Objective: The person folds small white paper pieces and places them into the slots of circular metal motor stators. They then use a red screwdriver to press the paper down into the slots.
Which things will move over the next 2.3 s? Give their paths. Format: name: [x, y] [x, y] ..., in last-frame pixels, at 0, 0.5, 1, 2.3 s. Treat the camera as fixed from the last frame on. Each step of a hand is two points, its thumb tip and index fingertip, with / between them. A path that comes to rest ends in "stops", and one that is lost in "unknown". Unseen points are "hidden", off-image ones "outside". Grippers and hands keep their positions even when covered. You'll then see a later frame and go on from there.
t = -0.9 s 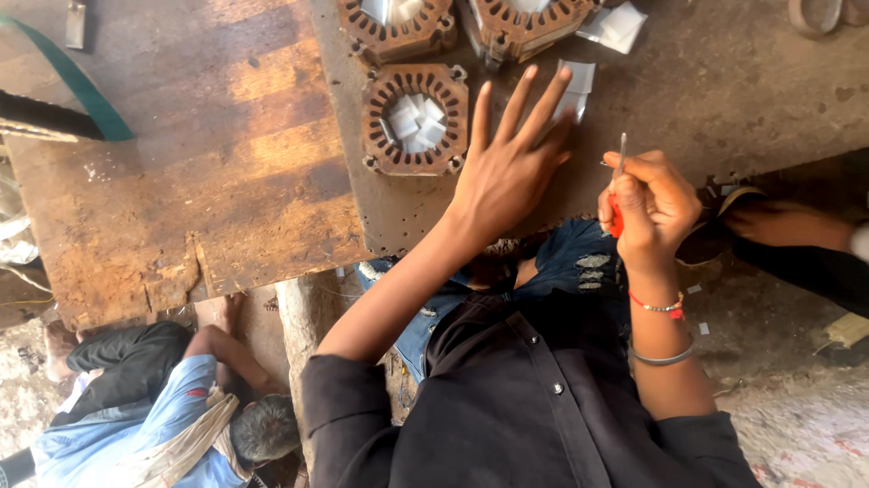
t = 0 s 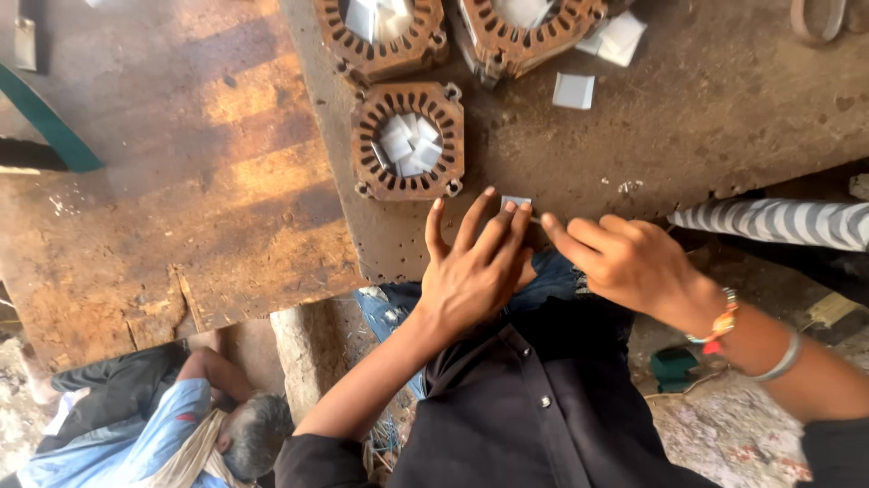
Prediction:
red screwdriver: [542, 221] [637, 219] [640, 211] [537, 210]
small white paper piece: [516, 206] [509, 224] [522, 235] [513, 214]
left hand: [527, 250]/[525, 204] [530, 246]/[520, 223] [506, 249]/[522, 243] [510, 257]/[519, 218]
right hand: [589, 247]/[546, 218] [626, 198]/[612, 182] [634, 189]/[624, 168] [587, 239]/[547, 212]

